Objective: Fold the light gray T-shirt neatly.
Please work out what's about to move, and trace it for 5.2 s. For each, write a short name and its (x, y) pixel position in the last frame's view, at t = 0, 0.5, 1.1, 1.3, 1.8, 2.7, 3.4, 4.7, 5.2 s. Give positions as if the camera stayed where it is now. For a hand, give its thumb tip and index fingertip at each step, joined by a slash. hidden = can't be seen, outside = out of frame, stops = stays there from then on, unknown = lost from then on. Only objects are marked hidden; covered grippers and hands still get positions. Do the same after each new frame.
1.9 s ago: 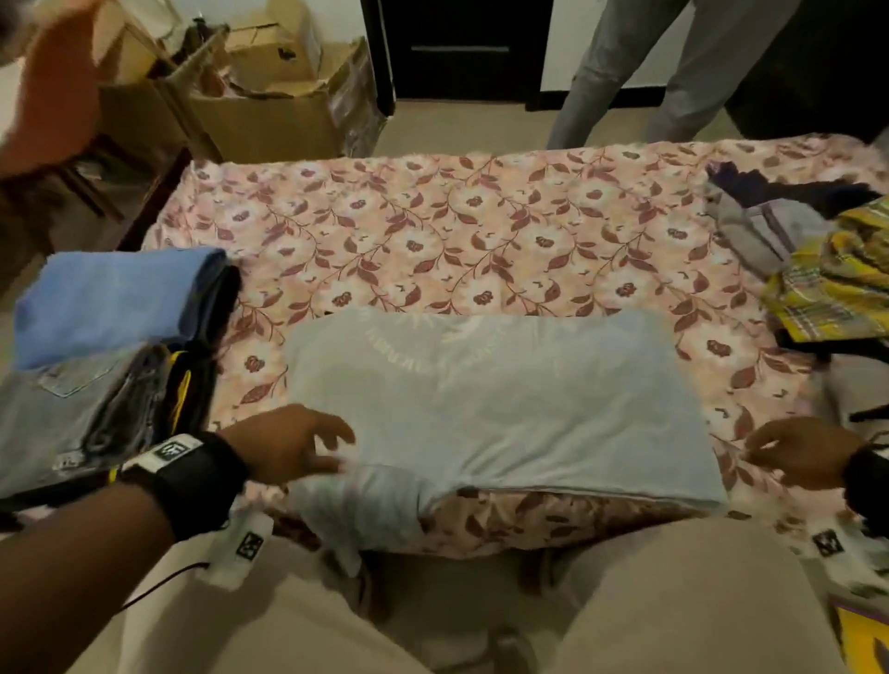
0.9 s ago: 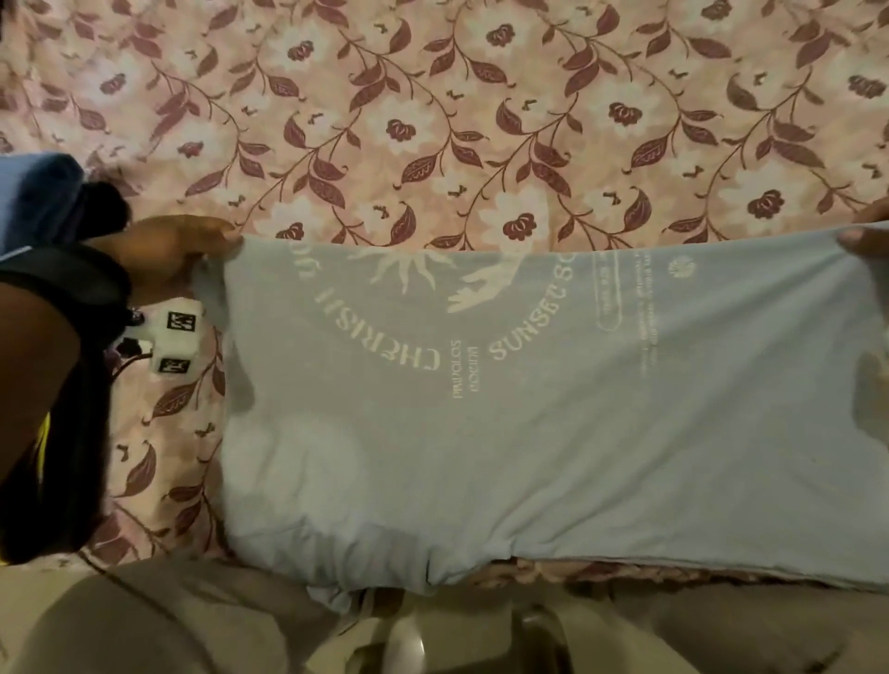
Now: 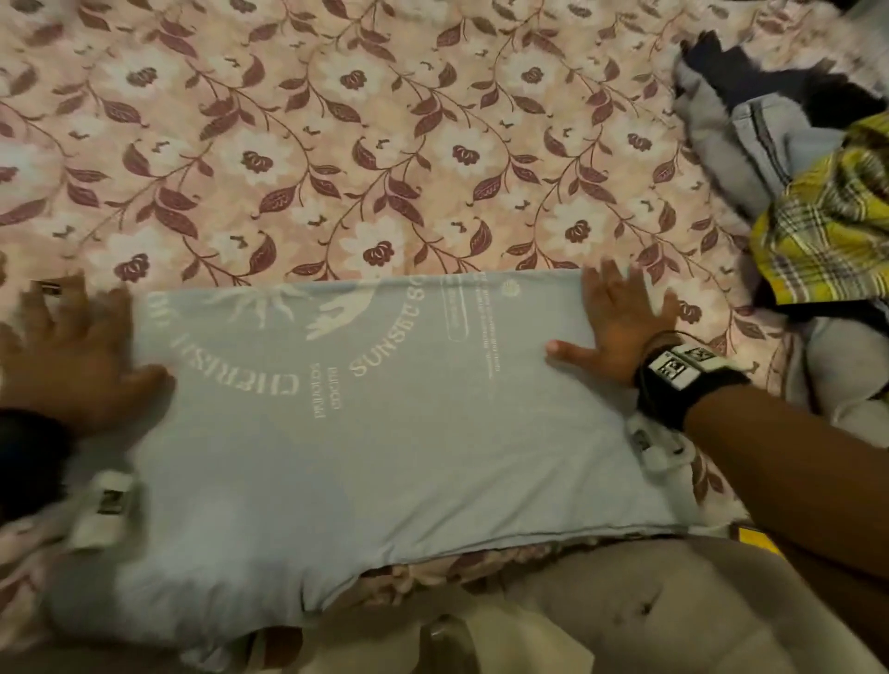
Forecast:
light gray T-shirt: (368, 417) (394, 451) (403, 485) (387, 499) (387, 485) (407, 443) (405, 486) (427, 469) (396, 467)
left hand: (170, 363)/(107, 291) (219, 544)/(145, 488) (148, 631)/(130, 632) (141, 634)/(127, 671) (113, 672)/(109, 661) (180, 615)/(139, 577) outside outside/(3, 568) (87, 582)/(55, 552)
right hand: (545, 343)/(585, 268) (568, 456)/(609, 405) (289, 637)/(334, 617) (269, 652)/(308, 629) (303, 615)/(314, 591) (304, 594)/(323, 571) (271, 644)/(293, 632) (327, 553)/(320, 573) (279, 574)/(300, 548)

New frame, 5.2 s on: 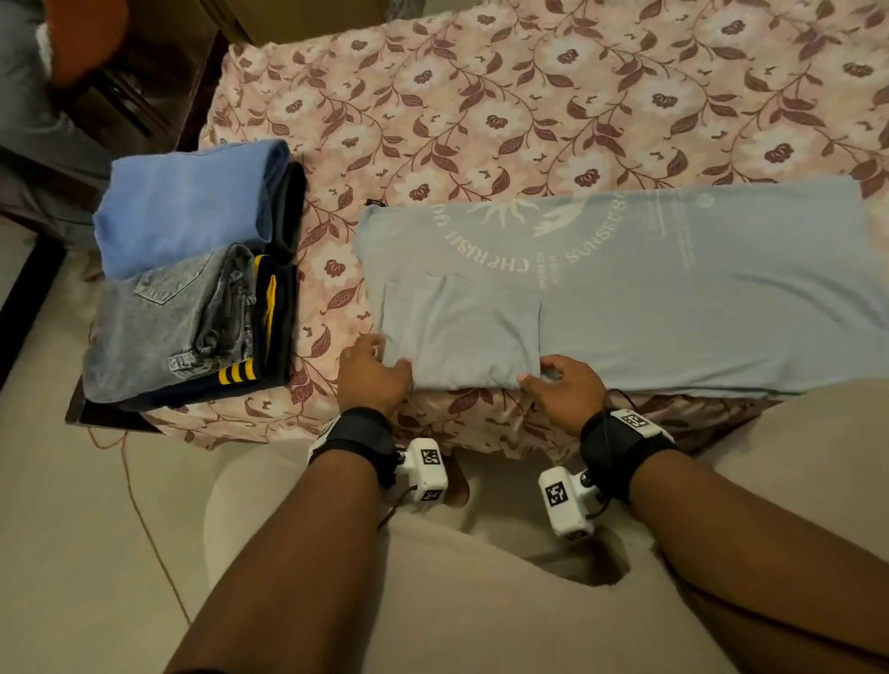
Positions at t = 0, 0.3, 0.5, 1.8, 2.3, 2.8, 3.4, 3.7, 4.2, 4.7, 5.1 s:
light gray T-shirt: (618, 292) (606, 290) (593, 288) (573, 292) (606, 292) (624, 287) (577, 297) (623, 301) (629, 292) (609, 284) (547, 318)
left hand: (405, 358)/(386, 343) (419, 312)/(405, 309) (425, 294)/(417, 306) (471, 354)/(425, 295) (537, 352)/(504, 294) (551, 327)/(531, 298) (493, 236)/(478, 194) (461, 219)/(433, 198) (419, 324)/(370, 321) (430, 354)/(392, 349) (422, 347)/(403, 347)
right hand: (518, 374)/(526, 369) (514, 336)/(531, 349) (514, 304)/(532, 301) (582, 343)/(613, 286) (704, 333)/(745, 274) (745, 277)/(800, 237) (782, 231)/(820, 185) (737, 240)/(766, 180) (621, 353)/(620, 318) (518, 321)/(546, 310) (402, 232)/(402, 210)

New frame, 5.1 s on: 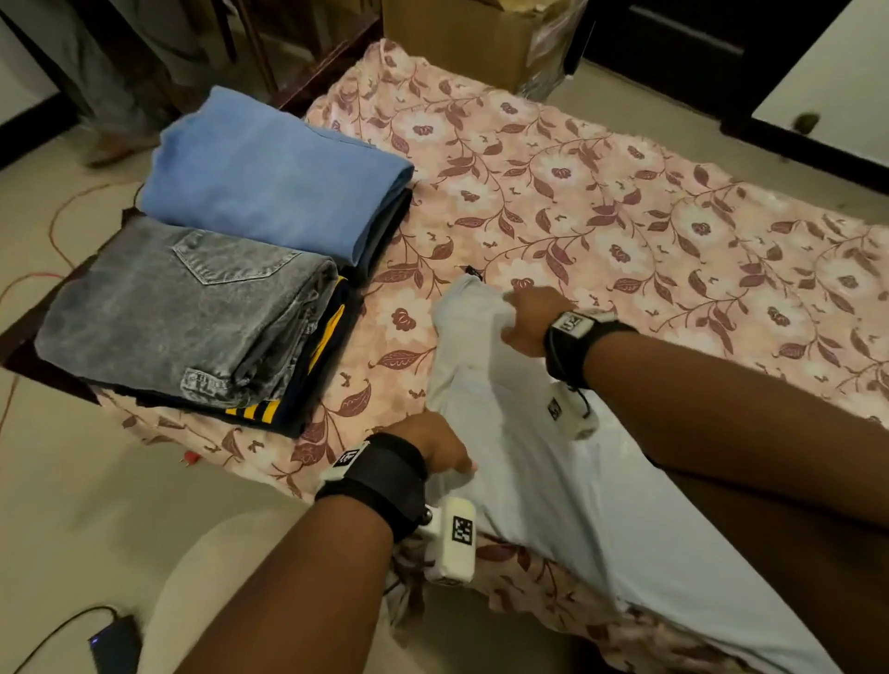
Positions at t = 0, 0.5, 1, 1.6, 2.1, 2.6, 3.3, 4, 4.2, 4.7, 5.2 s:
light gray T-shirt: (632, 507) (664, 522) (749, 531) (719, 509) (720, 510) (726, 511) (769, 517) (827, 583) (805, 563) (769, 536) outside
left hand: (472, 463)/(441, 444) (480, 458)/(464, 429) (761, 605)/(713, 542) (676, 460)/(645, 430) (617, 367)/(617, 345) (626, 343)/(622, 325) (685, 514)/(671, 442) (615, 544)/(597, 525) (627, 495)/(574, 509) (626, 370)/(588, 382) (858, 420)/(848, 423)
right hand: (503, 327)/(508, 301) (506, 285)/(506, 292) (756, 401)/(742, 388) (760, 419)/(783, 383) (739, 404)/(745, 422) (744, 395)/(747, 382) (681, 526)/(724, 476) (686, 646)/(697, 575) (605, 608)/(618, 552) (580, 549)/(574, 520) (820, 634)/(814, 640)

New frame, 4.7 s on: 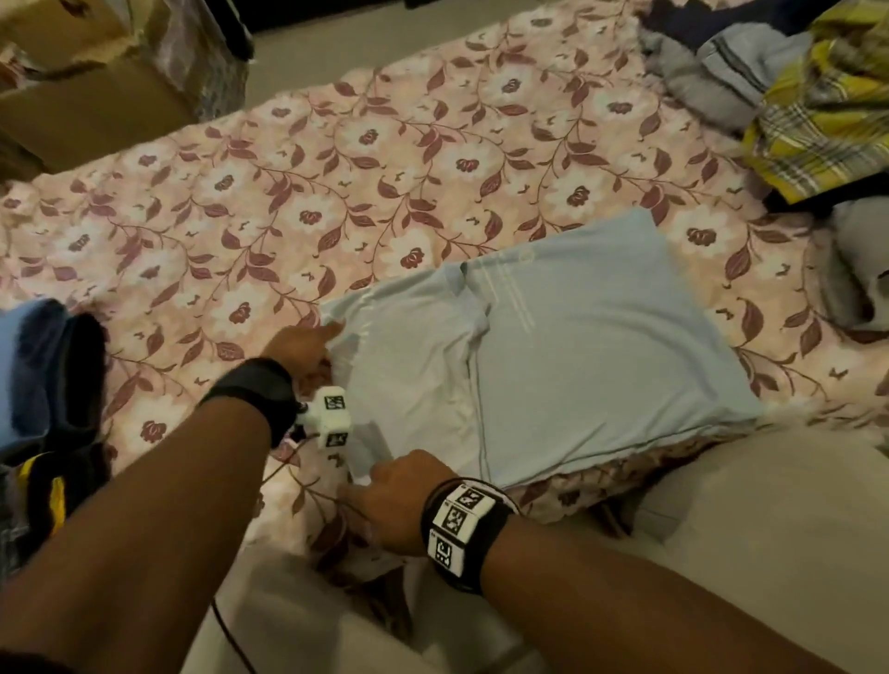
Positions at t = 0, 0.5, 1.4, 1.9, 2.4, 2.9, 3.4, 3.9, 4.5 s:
light gray T-shirt: (528, 361) (598, 338) (605, 353) (594, 347) (601, 348) (612, 342) (597, 344) (613, 343) (621, 347)
left hand: (345, 322)/(338, 352) (503, 228)/(500, 236) (510, 297)/(488, 284) (533, 244)/(520, 247) (546, 228)/(536, 237) (573, 297)/(581, 283) (553, 337)/(569, 271) (528, 390)/(514, 385) (528, 349)/(501, 356)
right hand: (353, 514)/(352, 488) (551, 426)/(563, 429) (585, 420)/(602, 416) (606, 402)/(615, 403) (627, 405)/(643, 404) (570, 393)/(590, 337) (558, 413)/(583, 354) (590, 416)/(602, 357) (528, 493)/(520, 440)

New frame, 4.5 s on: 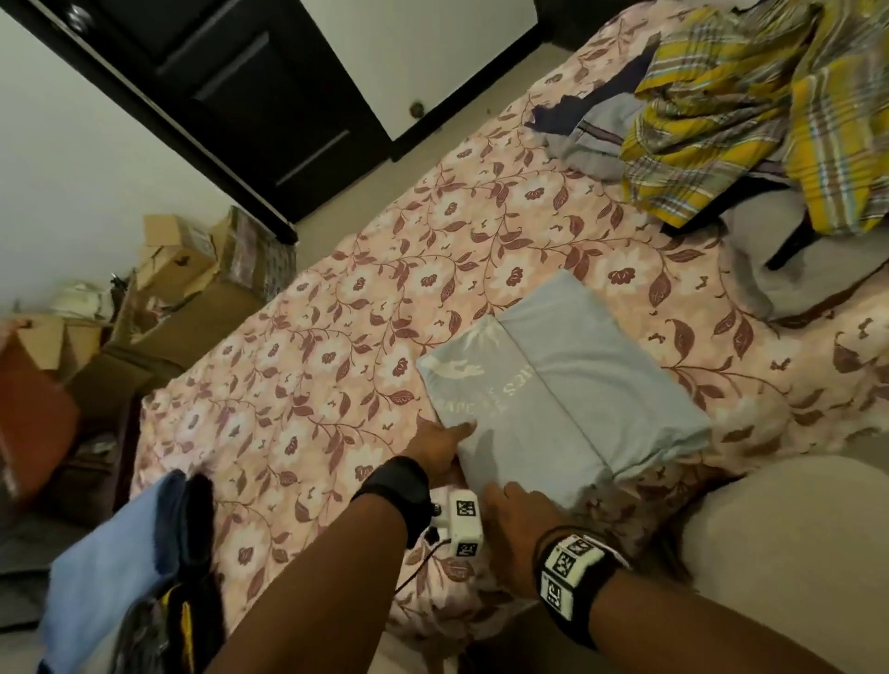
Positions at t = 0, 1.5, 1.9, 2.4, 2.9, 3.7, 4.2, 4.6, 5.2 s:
light gray T-shirt: (556, 397) (586, 368) (570, 378) (572, 378) (580, 373) (524, 460) (421, 524) (433, 519) (436, 524)
left hand: (479, 421)/(468, 431) (496, 496)/(505, 507) (465, 577)/(482, 585) (468, 580)/(482, 585) (487, 571)/(501, 579) (462, 508)/(545, 570) (347, 577)/(353, 571) (387, 574)/(358, 565) (364, 591)/(338, 580)
right hand: (493, 549)/(484, 502) (644, 393)/(651, 395) (628, 416)/(618, 405) (620, 385)/(622, 377) (643, 407)/(659, 406) (536, 520)/(535, 529) (529, 465)/(552, 472) (508, 470)/(511, 462) (527, 485)/(531, 461)

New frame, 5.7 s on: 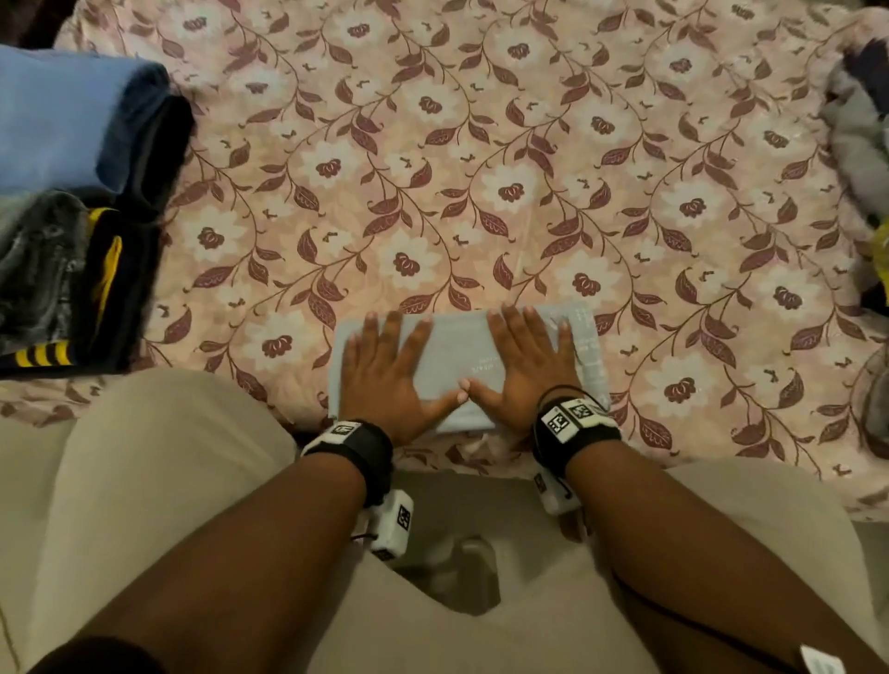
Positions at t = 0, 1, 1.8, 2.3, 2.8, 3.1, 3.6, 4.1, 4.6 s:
light gray T-shirt: (467, 366) (473, 375) (469, 377) (470, 373) (472, 370) (465, 371) (474, 370) (471, 381) (460, 309)
left hand: (459, 392)/(427, 321) (337, 368)/(301, 366) (346, 436)/(337, 449) (340, 329)/(329, 346) (332, 315)/(337, 337) (419, 334)/(401, 297) (394, 353)/(339, 318) (392, 371)/(373, 361) (348, 283)/(346, 265)
right hand: (469, 379)/(494, 313) (582, 365)/(629, 340) (597, 410)/(612, 435) (579, 320)/(593, 344) (587, 308)/(604, 336) (505, 326)/(535, 284) (549, 350)/(596, 318) (551, 390)/(560, 380) (550, 290)/(560, 266)

